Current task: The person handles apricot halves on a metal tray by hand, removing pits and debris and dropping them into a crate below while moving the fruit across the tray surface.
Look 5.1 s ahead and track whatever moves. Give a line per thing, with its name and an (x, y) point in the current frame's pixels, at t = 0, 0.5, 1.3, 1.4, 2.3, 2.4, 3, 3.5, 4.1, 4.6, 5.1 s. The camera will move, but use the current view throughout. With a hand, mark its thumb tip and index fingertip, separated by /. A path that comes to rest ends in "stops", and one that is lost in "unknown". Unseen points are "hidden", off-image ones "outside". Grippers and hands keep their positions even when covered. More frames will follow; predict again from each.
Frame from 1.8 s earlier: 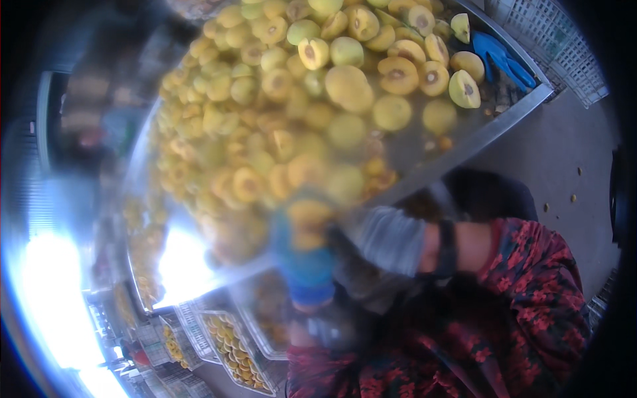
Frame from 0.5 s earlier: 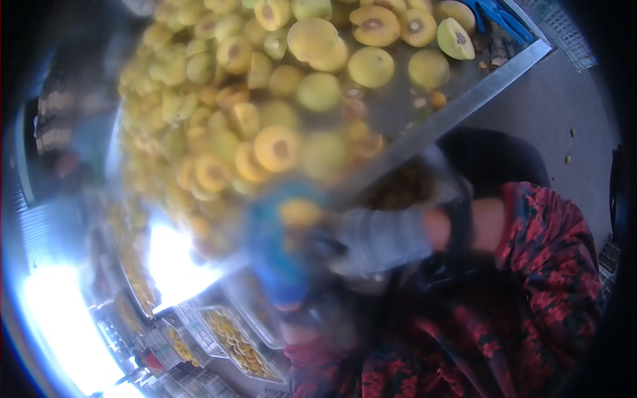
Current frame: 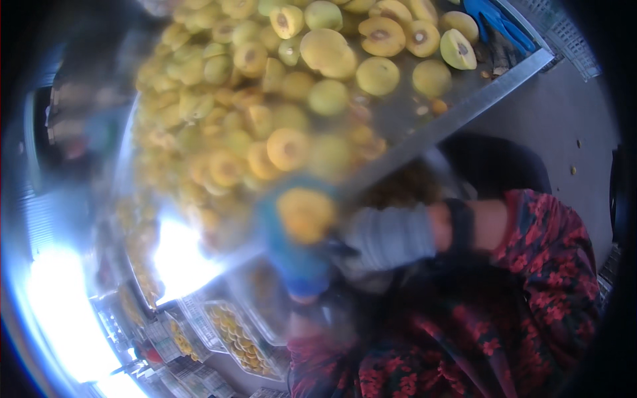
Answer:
pitting knife with dark handle: (338, 247) (338, 244) (336, 240) (329, 233) (315, 226) (314, 230) (314, 248) (323, 254) (339, 255) (338, 239) hidden
yellow apricot half: hidden (276, 202) (230, 219) (244, 219) (284, 217) (284, 220) (281, 224) (302, 216) (309, 218) (306, 209) hidden
left hand: (259, 209)/(283, 184) (237, 250)/(224, 244) (199, 231)/(225, 197) (208, 229)/(237, 192) (287, 208)/(279, 185) (295, 206)/(280, 188) (237, 227)/(256, 183) (274, 232)/(296, 191) (285, 224)/(317, 186) (311, 207)/(290, 183) (227, 261)/(211, 252)
right hand: (341, 270)/(339, 262) (376, 241)/(381, 233) (351, 247)/(340, 231) (338, 240)/(329, 223) (320, 231)/(309, 216) (318, 233)/(306, 218) (322, 255)/(300, 239) (326, 260)/(305, 245) (343, 280)/(354, 296) (339, 249)/(334, 232) (379, 222)/(379, 221)

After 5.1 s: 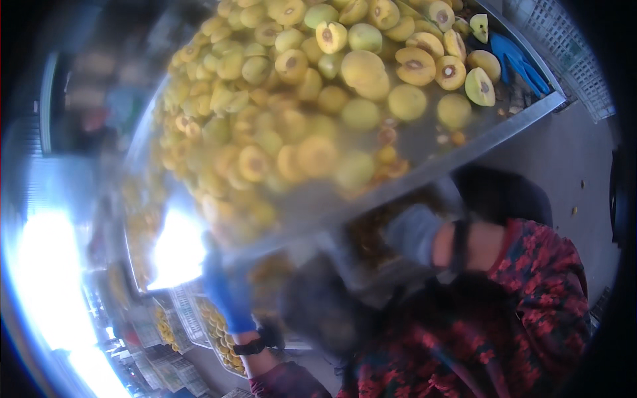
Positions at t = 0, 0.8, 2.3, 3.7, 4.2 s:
pitting knife with dark handle: hidden hidden (331, 226) (319, 238) (334, 255)
orange-yellow apricot half: (317, 156) hidden (307, 212) (298, 217) (331, 213)
left hand: (236, 254)/(221, 243) (321, 178)/(309, 154) (298, 211)/(295, 199) (281, 214)/(277, 193) (294, 224)/(324, 197)
right hand: (388, 237)/(388, 236) (367, 242)/(364, 230) (322, 241)/(318, 222) (310, 266)/(303, 255) (339, 281)/(320, 260)

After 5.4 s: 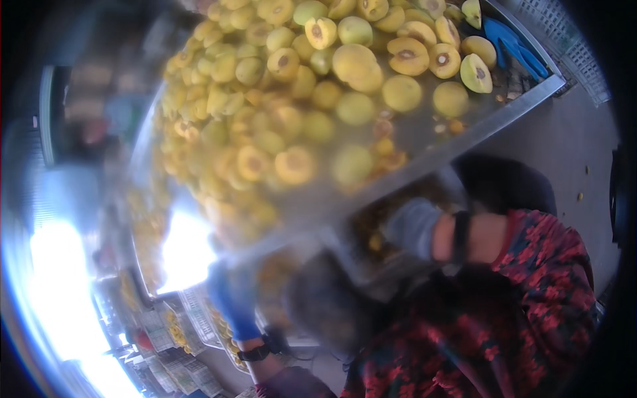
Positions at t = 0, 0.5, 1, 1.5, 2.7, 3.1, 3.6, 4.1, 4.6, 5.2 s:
pitting knife with dark handle: hidden hidden (352, 215) (348, 213) (330, 247) (334, 251) (348, 261) (346, 254) (346, 262) (356, 235)
orange-yellow apricot half: (295, 165) (295, 165) (296, 176) (316, 199) (307, 214) (322, 214) (336, 217) (333, 214) (319, 217) (318, 205)
left hand: (239, 263)/(225, 252) (304, 167)/(283, 152) (287, 182)/(278, 163) (319, 197)/(303, 179) (267, 217)/(282, 187) (295, 206)/(305, 186) (308, 216)/(329, 194) (301, 208)/(324, 191) (263, 207)/(300, 176) (291, 200)/(304, 175)
right hand: (388, 237)/(389, 231) (382, 254)/(371, 226) (348, 240)/(343, 206) (346, 216)/(344, 205) (327, 257)/(316, 244) (336, 264)/(319, 244) (340, 284)/(343, 288) (338, 282)/(354, 282) (340, 281)/(347, 289) (360, 249)/(363, 229)

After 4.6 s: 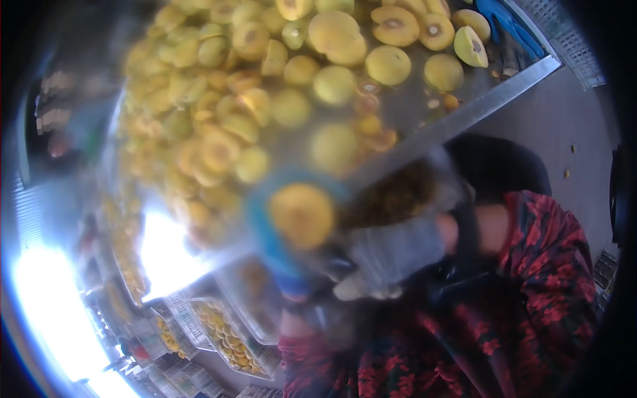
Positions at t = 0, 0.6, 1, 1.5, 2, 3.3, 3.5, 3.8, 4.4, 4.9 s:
pitting knife with dark handle: (336, 265) (344, 229) (340, 232) (346, 228) (359, 208) (357, 185) (354, 175) (344, 207) (329, 205) (318, 226)
orange-yellow apricot half: (301, 215) (298, 200) (312, 202) (334, 190) (307, 191) hidden hidden hidden hidden hidden
small yellow-green apricot half: (252, 165) (252, 165) (252, 165) (252, 165) (252, 165) (273, 169) (272, 170) (251, 184) (284, 198) (285, 210)
left hand: (232, 208)/(274, 166) (264, 196)/(277, 165) (314, 196)/(293, 166) (323, 185)/(308, 158) (286, 197)/(285, 163) (291, 178)/(266, 156) (284, 169)/(261, 153) (209, 188)/(239, 155) (272, 191)/(269, 161) (289, 201)/(278, 178)
right hand: (332, 289)/(341, 294) (350, 246)/(350, 222) (353, 223)/(354, 215) (358, 212)/(352, 201) (363, 213)/(348, 198) (351, 208)/(352, 176) (348, 210)/(347, 180) (338, 228)/(334, 192) (325, 199)/(331, 197) (314, 212)/(307, 207)

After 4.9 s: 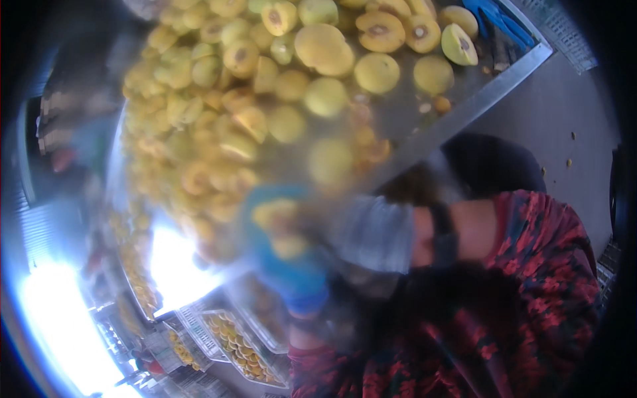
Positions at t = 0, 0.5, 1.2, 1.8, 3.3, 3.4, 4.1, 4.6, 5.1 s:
pitting knife with dark handle: (317, 239) (304, 242) (306, 251) (334, 268) (326, 177) (320, 178) (308, 219) (306, 205) (319, 225)
small yellow-green apricot half: (281, 227) (284, 229) (285, 227) (311, 238) hidden hidden hidden hidden hidden
yellow apricot half: (239, 181) (239, 181) (239, 181) (239, 181) (261, 191) (270, 197) (306, 226) (298, 221) (263, 227)
left hand: (284, 218)/(274, 197) (278, 220)/(271, 200) (266, 218)/(269, 194) (291, 228)/(298, 209) (261, 192)/(245, 171) (272, 206)/(253, 183) (300, 203)/(302, 186) (306, 202)/(293, 179) (237, 223)/(252, 193)
right hand: (311, 226)/(305, 221) (291, 226)/(285, 220) (308, 256)/(296, 245) (339, 294)/(353, 302) (317, 196)/(308, 167) (309, 197)/(300, 168) (308, 222)/(297, 200) (305, 211)/(291, 183) (315, 235)/(305, 202)

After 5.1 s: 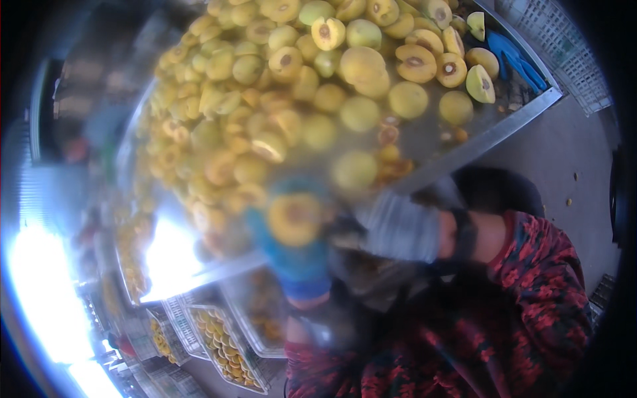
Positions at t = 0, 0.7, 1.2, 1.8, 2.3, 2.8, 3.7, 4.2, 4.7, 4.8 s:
pitting knife with dark handle: (343, 227) (334, 241) (332, 257) (328, 235) (343, 263) (359, 262) hidden hidden (355, 240) (351, 233)
yellow apricot half: (295, 219) (313, 230) (314, 237) (312, 213) (326, 231) (339, 230) hidden hidden hidden hidden
large yellow-green apricot half: (355, 170) (355, 170) (355, 170) (355, 170) (355, 170) (355, 170) (355, 170) (358, 160) (279, 215) (294, 218)
left hand: (268, 212)/(282, 189) (303, 215)/(303, 197) (301, 220)/(294, 203) (293, 202)/(301, 179) (331, 227)/(327, 218) (341, 231)/(346, 205) (336, 197)/(323, 162) (356, 174)/(339, 147) (235, 208)/(267, 176) (249, 210)/(280, 178)
right hand: (338, 235)/(333, 204) (337, 237)/(330, 226) (322, 243)/(316, 235) (309, 244)/(305, 233) (340, 281)/(347, 274) (362, 295)/(369, 296) (388, 262)/(387, 257) (378, 265)/(381, 260) (356, 263)/(349, 239) (345, 247)/(343, 231)

